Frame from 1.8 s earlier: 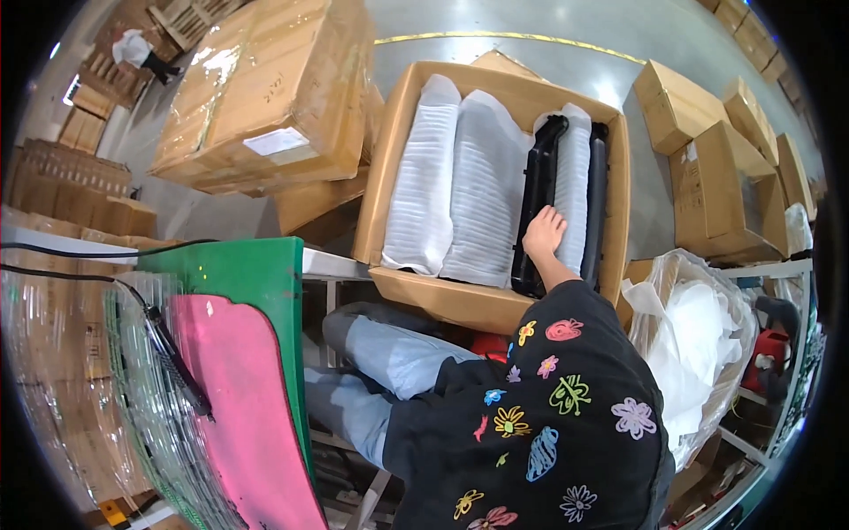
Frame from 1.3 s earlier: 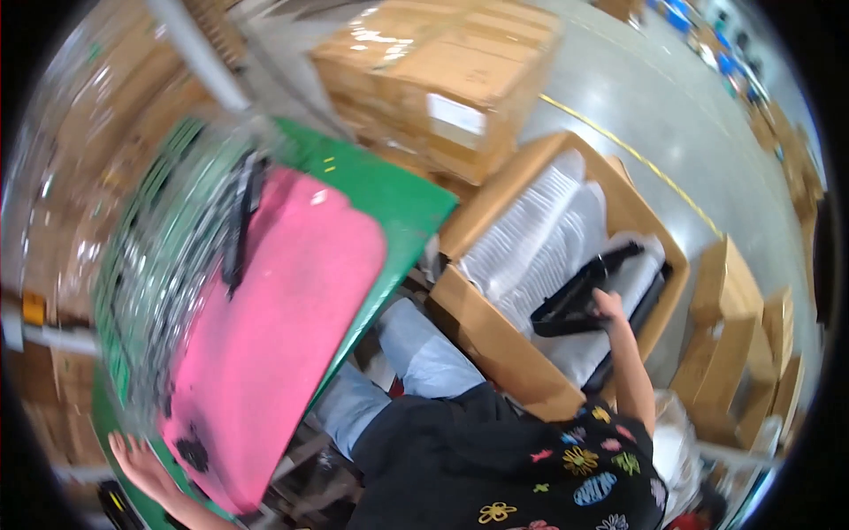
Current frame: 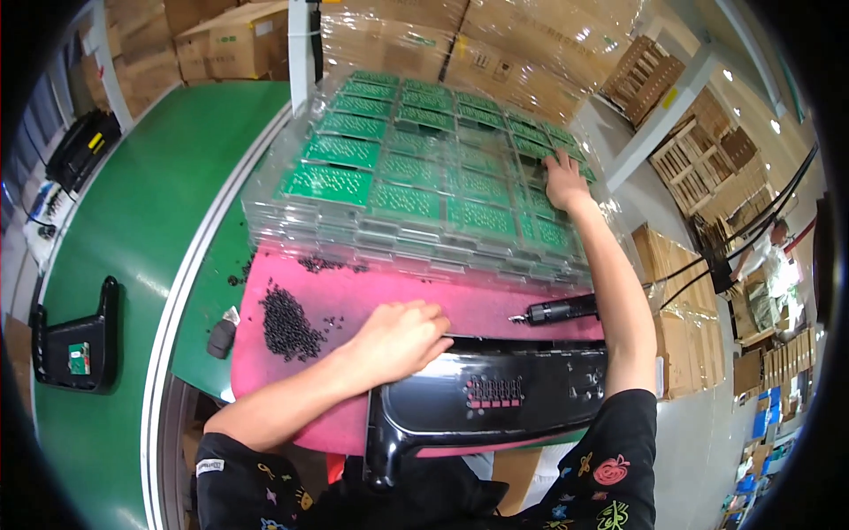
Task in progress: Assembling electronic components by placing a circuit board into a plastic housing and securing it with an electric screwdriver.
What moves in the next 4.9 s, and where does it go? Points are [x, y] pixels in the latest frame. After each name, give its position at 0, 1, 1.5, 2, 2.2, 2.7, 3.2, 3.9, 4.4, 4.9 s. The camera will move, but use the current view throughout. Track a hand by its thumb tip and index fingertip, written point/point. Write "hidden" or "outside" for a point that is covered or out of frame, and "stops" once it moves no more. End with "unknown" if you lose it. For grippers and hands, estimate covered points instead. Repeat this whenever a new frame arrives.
green circuit board: [537, 154] [515, 340] [491, 409] [484, 386] stops
black electric screwdriver: [573, 309] [573, 309] [573, 309] [573, 309] [573, 309] [573, 309] [573, 309] [598, 305] [591, 371] [586, 385]
left hand: [444, 343]/[431, 333] [455, 350]/[494, 301] [443, 436]/[474, 377] [435, 413]/[463, 361] [435, 413]/[464, 360] [445, 413]/[467, 362] [384, 297]/[383, 287] [442, 323]/[440, 316] [455, 364]/[457, 354] [455, 373]/[455, 361]
right hand: [553, 179]/[552, 160] [565, 317]/[564, 308] [523, 442]/[536, 391] [518, 410]/[527, 367] [518, 408]/[526, 366] [523, 410]/[530, 364] [624, 301]/[632, 279] [636, 289]/[615, 262] [651, 404]/[647, 347] [632, 432]/[636, 368]

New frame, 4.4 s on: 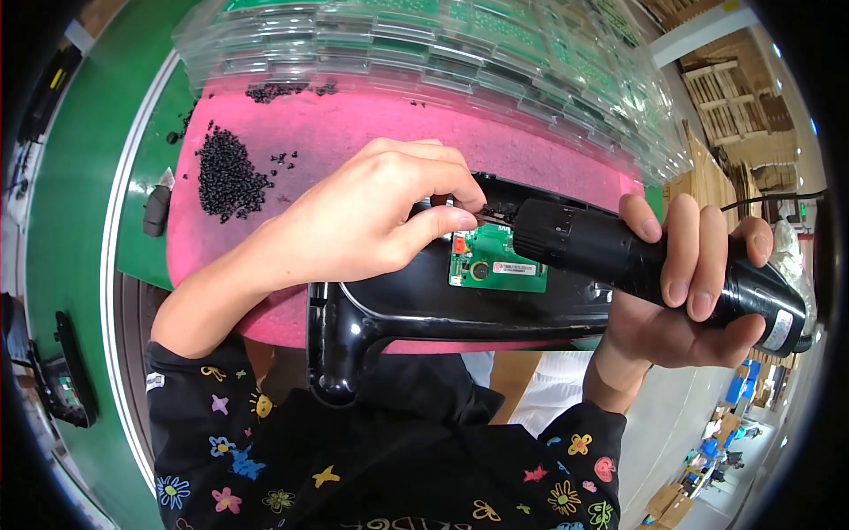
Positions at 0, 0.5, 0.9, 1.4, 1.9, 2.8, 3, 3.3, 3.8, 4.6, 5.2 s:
black electric screwdriver: [650, 269] [641, 287] [639, 298] [676, 270] [664, 247] [640, 303] [631, 260] [610, 240] [601, 234] [629, 309] [565, 324]
left hand: [458, 221]/[461, 206] [456, 235]/[459, 216] [454, 235]/[460, 217] [447, 279]/[453, 255] [439, 277]/[444, 262] [468, 273]/[472, 246] [462, 218]/[455, 200] [466, 219]/[454, 199] [454, 241]/[445, 219] [467, 256]/[470, 240] [478, 229]/[465, 211]
right hand: [752, 356]/[761, 257] [721, 395]/[749, 287] [713, 397]/[739, 295] [721, 280]/[704, 219] [698, 250]/[661, 198] [727, 411]/[752, 308] [712, 322]/[684, 213] [683, 261]/[630, 174] [632, 243]/[574, 161] [741, 389]/[729, 263] [615, 391]/[577, 262]

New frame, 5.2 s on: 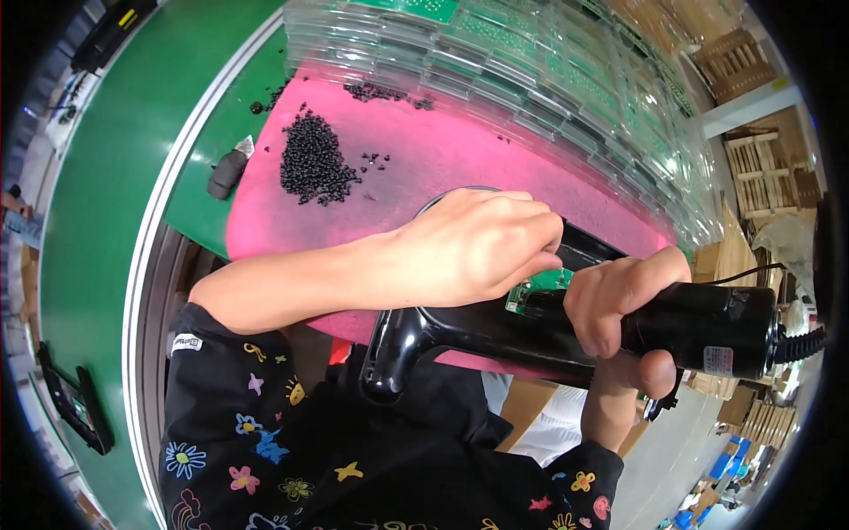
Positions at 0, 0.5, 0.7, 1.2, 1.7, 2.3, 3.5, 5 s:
black plastic housing: [531, 302] [531, 302] [531, 302] [531, 302] [531, 302] [531, 302] [568, 331] [585, 321]
green circuit board: [539, 288] [539, 288] [539, 288] [539, 288] [539, 288] [539, 288] [513, 308] [501, 302]
black electric screwdriver: [650, 322] [668, 371] [679, 370] [677, 376] [684, 348] [685, 334] [655, 218] [655, 218]
left hand: [543, 259]/[536, 242] [520, 298]/[520, 278] [530, 296]/[533, 280] [521, 311]/[545, 287] [492, 298]/[526, 274] [521, 272]/[542, 255] [482, 252]/[471, 241] [397, 263]/[423, 238]
right hand: [658, 393]/[637, 295] [701, 450]/[717, 355] [719, 466]/[750, 373] [733, 456]/[752, 377] [720, 379]/[707, 318] [724, 358]/[706, 298] unknown

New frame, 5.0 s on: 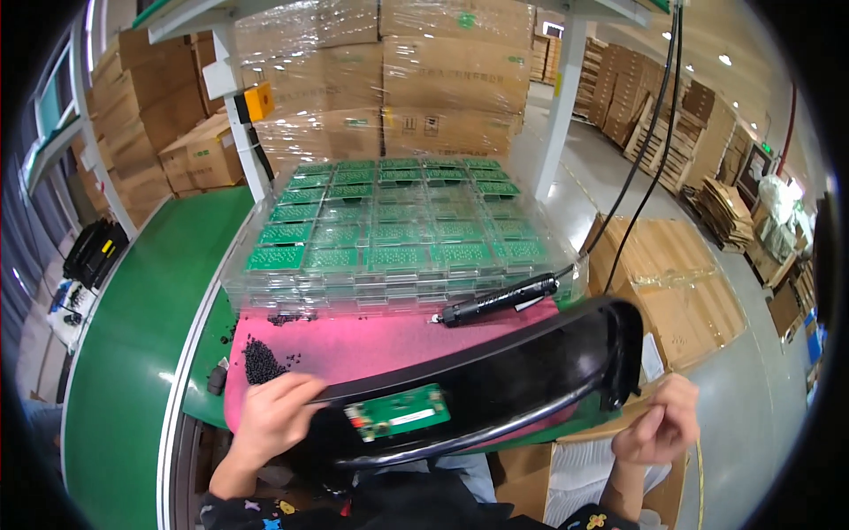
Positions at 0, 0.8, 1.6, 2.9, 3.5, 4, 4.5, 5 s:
black plastic housing: [458, 397] [129, 370] hidden hidden hidden hidden hidden hidden
black plastic housing: hidden hidden hidden [610, 515] [549, 382] [474, 386] [471, 390] [468, 394]
green circuit board: [398, 412] [123, 379] hidden hidden hidden hidden hidden hidden
left hand: [312, 402]/[314, 384] [108, 397]/[120, 398] [239, 312]/[246, 305] [505, 524]/[525, 516] [384, 444]/[424, 433] [337, 391]/[319, 354] [402, 346]/[393, 337] [403, 348]/[391, 340]
right hand: [650, 410]/[662, 409] [646, 403]/[654, 397] [507, 511]/[501, 516] [640, 515]/[627, 518] [552, 444]/[561, 406] [502, 430]/[501, 409] [524, 222]/[519, 202] [523, 200]/[514, 177]

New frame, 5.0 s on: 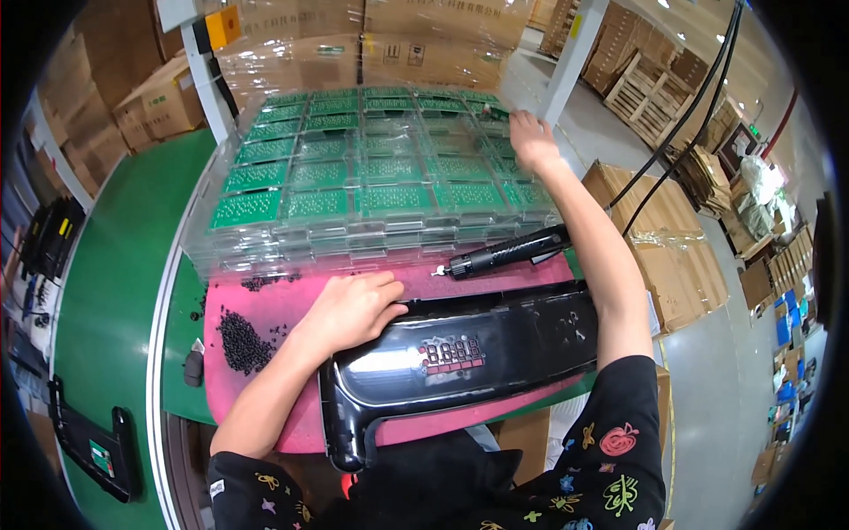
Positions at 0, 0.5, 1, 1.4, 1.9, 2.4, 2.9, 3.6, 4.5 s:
green circuit board: [501, 114] [447, 261] [464, 315] [469, 391] [455, 380] [446, 367] [448, 366] [388, 345] [374, 305]
black electric screwdriver: [511, 252] [511, 252] [511, 252] [511, 252] [511, 252] [511, 252] [511, 252] [511, 252] [508, 230]
left hand: [401, 310]/[386, 301] [391, 305]/[402, 236] [402, 340]/[410, 291] [415, 395]/[426, 346] [406, 399]/[400, 350] [400, 386]/[397, 342] [404, 387]/[399, 340] [323, 282]/[334, 270] [327, 250]/[325, 243]
right hand: [522, 142]/[512, 116] [490, 264]/[469, 251] [515, 299]/[520, 276] [516, 355]/[517, 346] [500, 398]/[498, 346] [493, 373]/[490, 331] [493, 371]/[490, 330] [467, 366]/[469, 304] [514, 243]/[530, 210]

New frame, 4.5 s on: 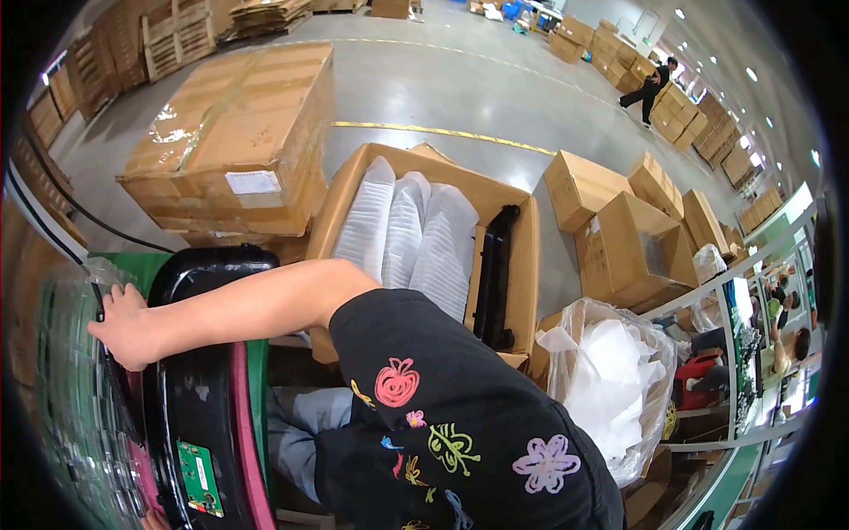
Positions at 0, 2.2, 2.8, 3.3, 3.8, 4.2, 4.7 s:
black electric screwdriver: [117, 358] hidden [187, 232] [217, 213] [251, 194] [155, 273] [99, 458]
left hand: [155, 512]/[151, 510] [186, 463]/[182, 458] [633, 279]/[633, 267] [608, 258]/[608, 251] [449, 342]/[451, 333] [227, 472]/[205, 469] [180, 491]/[167, 492]

